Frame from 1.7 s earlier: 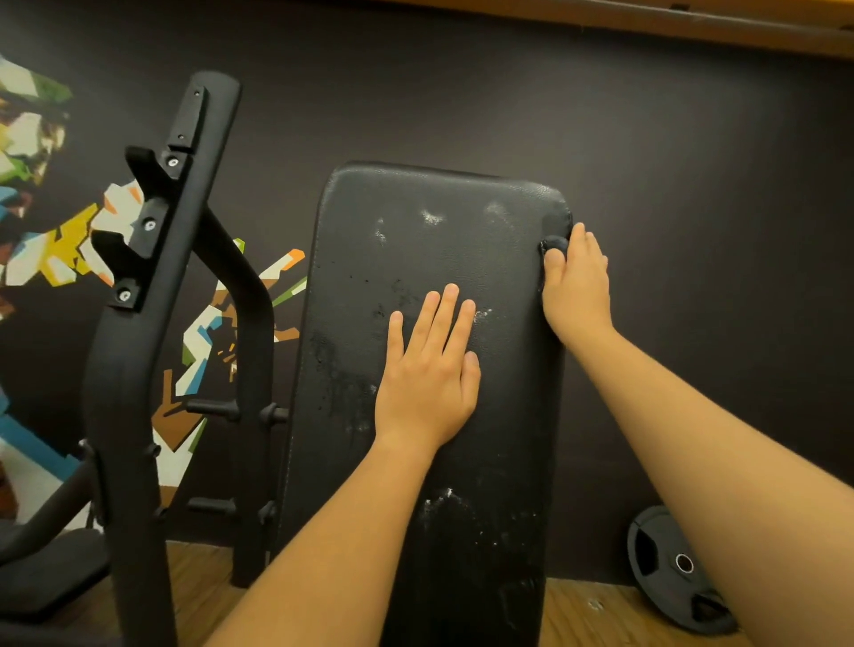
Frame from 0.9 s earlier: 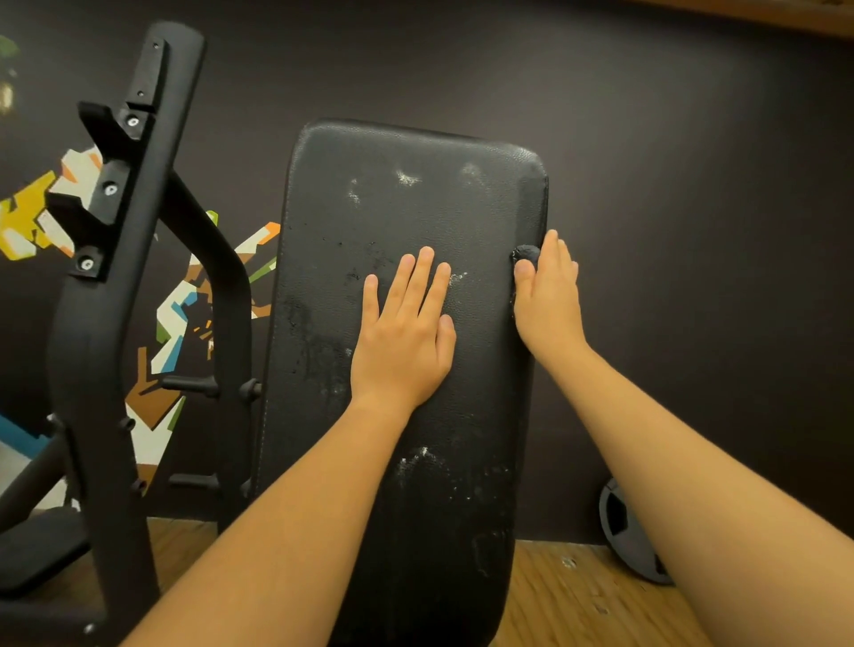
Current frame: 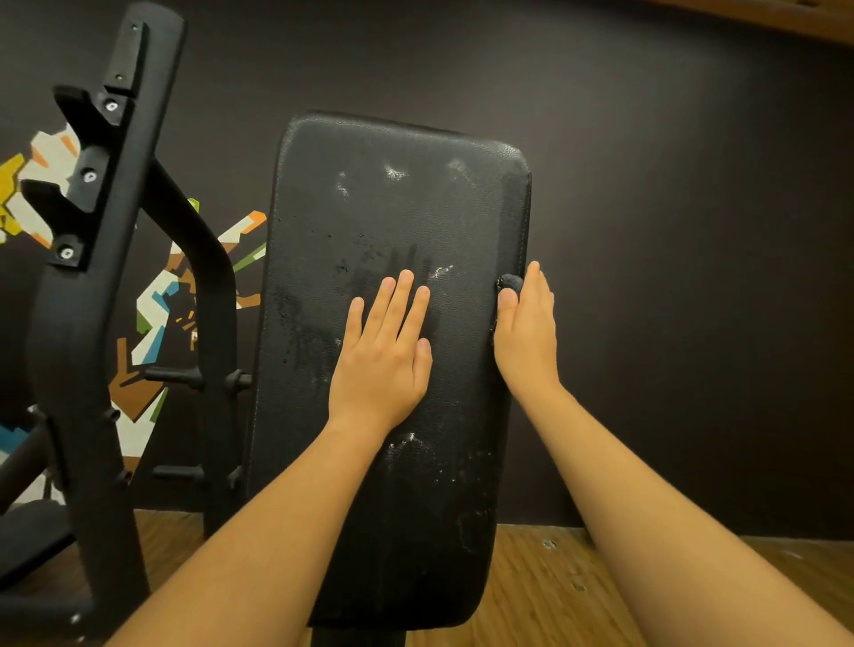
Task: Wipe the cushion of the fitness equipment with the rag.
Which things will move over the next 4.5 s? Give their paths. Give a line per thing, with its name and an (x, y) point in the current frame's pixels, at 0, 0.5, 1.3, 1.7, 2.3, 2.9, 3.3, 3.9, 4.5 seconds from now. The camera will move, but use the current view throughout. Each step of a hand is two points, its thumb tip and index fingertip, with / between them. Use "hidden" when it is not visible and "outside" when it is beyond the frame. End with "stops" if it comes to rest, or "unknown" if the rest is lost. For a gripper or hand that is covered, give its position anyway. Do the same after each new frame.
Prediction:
dark grey rag: (510, 284) (503, 308) (502, 342) (501, 363) (496, 403) (497, 417) (491, 459) (479, 539) (479, 553)
right hand: (511, 291)/(538, 265) (503, 319)/(535, 291) (498, 348)/(532, 318) (496, 372)/(529, 342) (493, 409)/(523, 377) (491, 426)/(524, 394) (487, 469)/(520, 435) (476, 544)/(513, 508) (469, 556)/(507, 515)

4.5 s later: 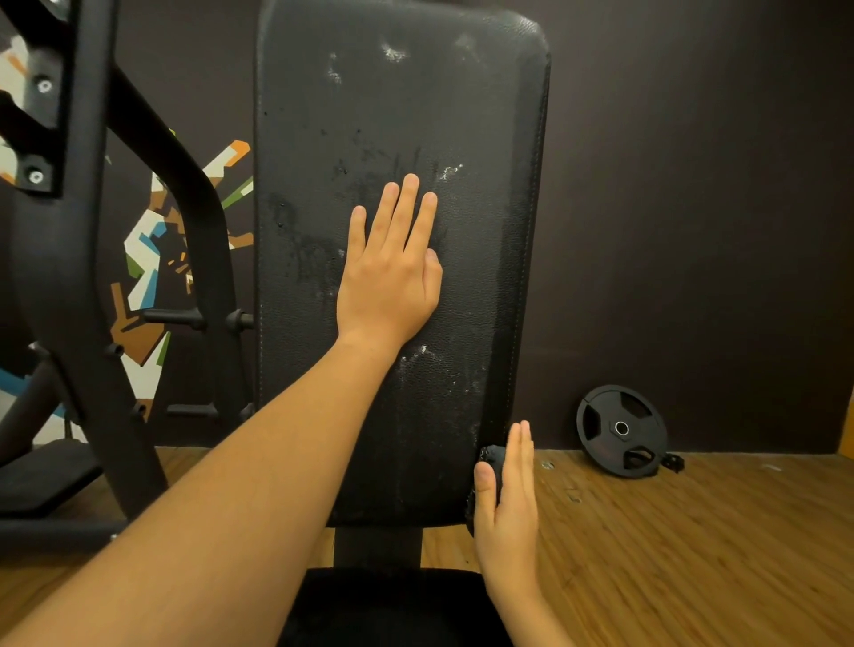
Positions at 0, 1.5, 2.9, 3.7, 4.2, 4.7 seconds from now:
dark grey rag: (492, 458) (540, 3) (518, 41) (514, 70) (512, 109) (509, 132)
right hand: (484, 460)/(520, 423) (534, 1)/outside (525, 48)/(561, 14) (524, 75)/(552, 35) (517, 119)/(551, 77) (512, 140)/(546, 100)

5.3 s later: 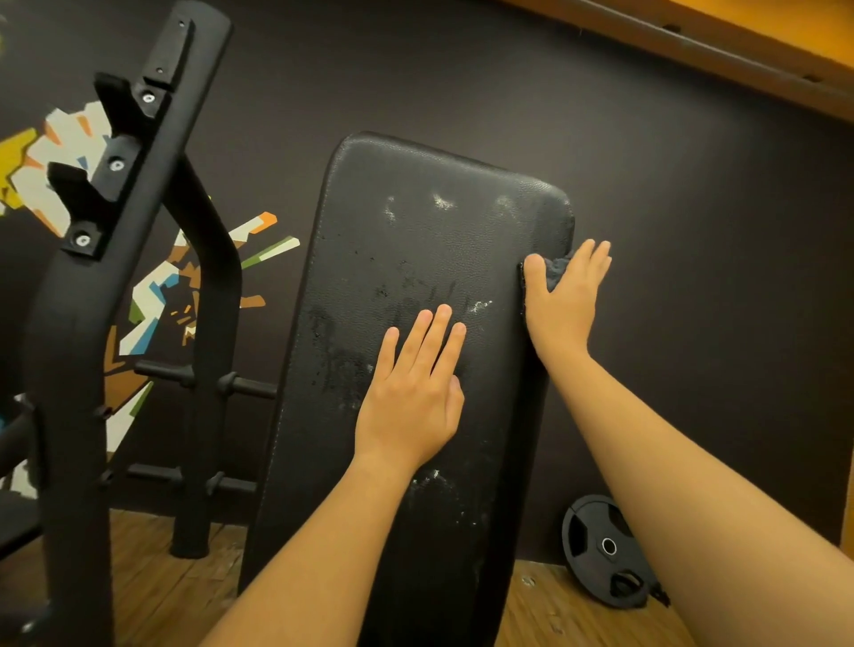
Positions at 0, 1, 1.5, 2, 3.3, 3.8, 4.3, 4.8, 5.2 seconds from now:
dark grey rag: (552, 271) (554, 277) (527, 281) (521, 306) (515, 313) (511, 325) (516, 329) (514, 354) (505, 381)
right hand: (535, 256)/(592, 244) (539, 281)/(592, 256) (538, 284)/(560, 243) (527, 313)/(552, 272) (524, 318)/(547, 276) (524, 331)/(541, 286) (528, 334)/(547, 290) (523, 362)/(549, 318) (512, 388)/(538, 346)

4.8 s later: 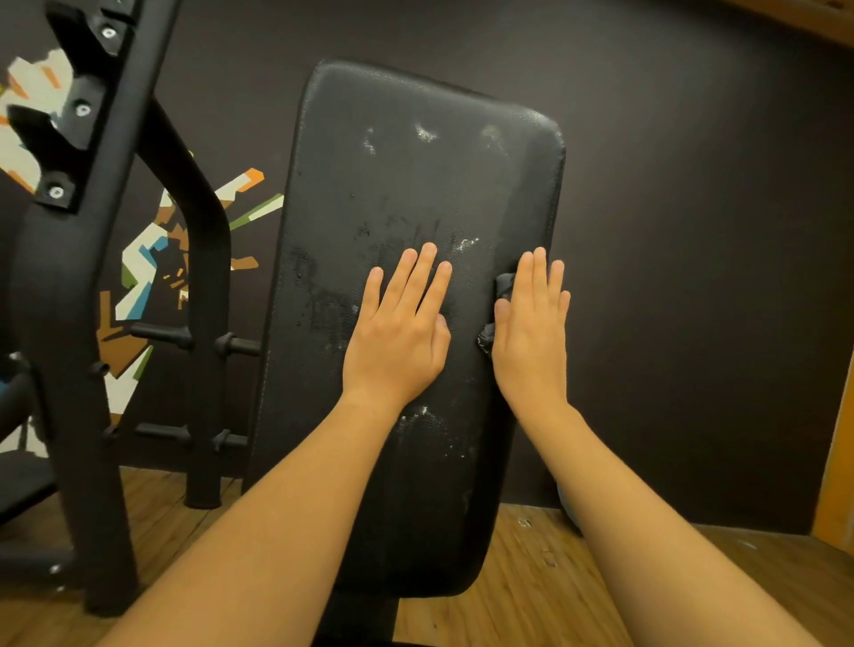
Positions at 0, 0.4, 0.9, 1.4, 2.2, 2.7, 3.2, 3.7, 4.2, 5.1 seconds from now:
dark grey rag: (500, 293) (491, 321) (484, 370) (472, 404) (455, 491) (443, 520) (434, 557) (475, 446) (496, 226) (509, 158)
left hand: (435, 315)/(437, 261) (429, 315)/(432, 262) (355, 385)/(357, 329) (344, 384)/(345, 329) (344, 386)/(343, 329) (344, 385)/(345, 329) (344, 385)/(345, 330) (341, 390)/(345, 335) stops
right hand: (509, 301)/(536, 255) (498, 327)/(525, 284) (492, 374)/(517, 331) (483, 414)/(507, 372) (463, 494)/(488, 444) (453, 521)/(475, 471) (441, 567)/(463, 507) (481, 452)/(508, 407) (508, 223)/(532, 181) (527, 150)/(539, 110)

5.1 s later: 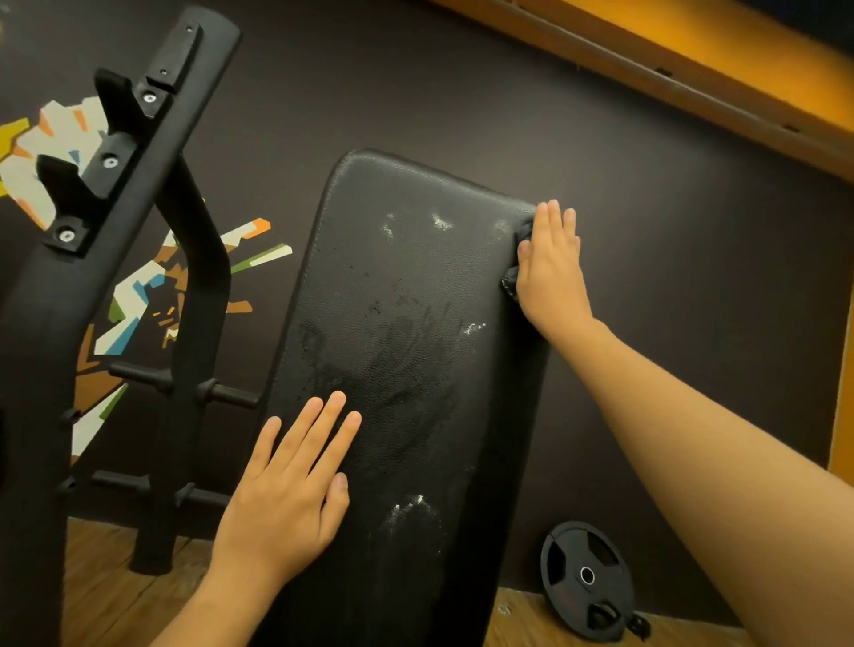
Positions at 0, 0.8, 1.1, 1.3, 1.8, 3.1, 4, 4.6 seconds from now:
dark grey rag: (518, 248) (513, 261) (508, 261) (511, 245) (505, 266) (503, 296) (497, 321) (489, 339)
right hand: (536, 244)/(548, 209) (529, 257)/(540, 220) (524, 259)/(537, 226) (529, 240)/(545, 208) (520, 264)/(535, 227) (517, 299)/(536, 258) (510, 326)/(529, 285) (505, 342)/(517, 299)

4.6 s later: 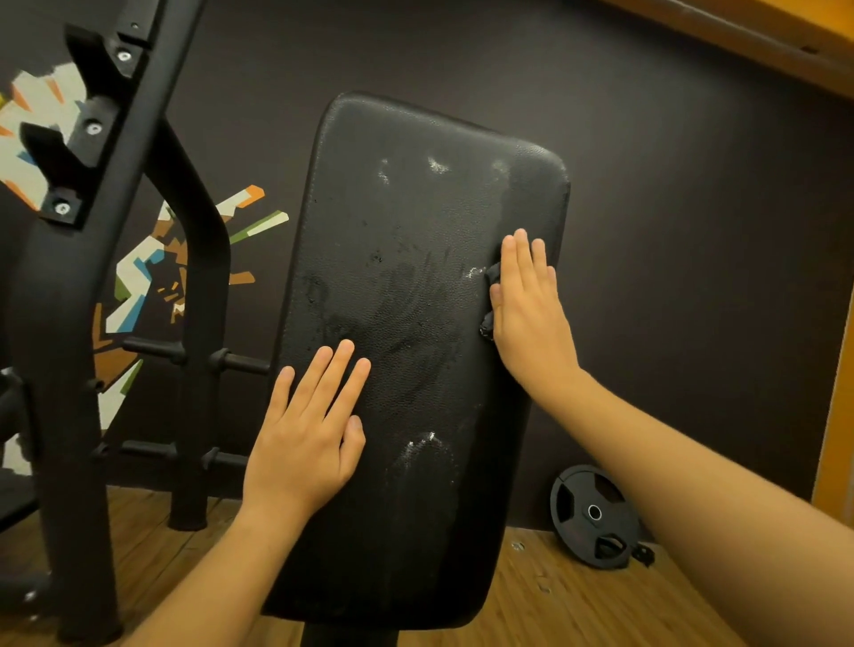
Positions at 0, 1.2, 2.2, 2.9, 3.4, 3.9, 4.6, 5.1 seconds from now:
dark grey rag: (491, 283) (489, 327) (482, 332) (471, 393) (467, 399) (459, 431) (457, 445) (447, 486)
right hand: (507, 285)/(518, 241) (502, 329)/(520, 285) (495, 335)/(513, 289) (480, 395)/(503, 347) (479, 403)/(499, 355) (470, 436)/(494, 389) (468, 450)/(494, 404) (457, 496)/(481, 446)

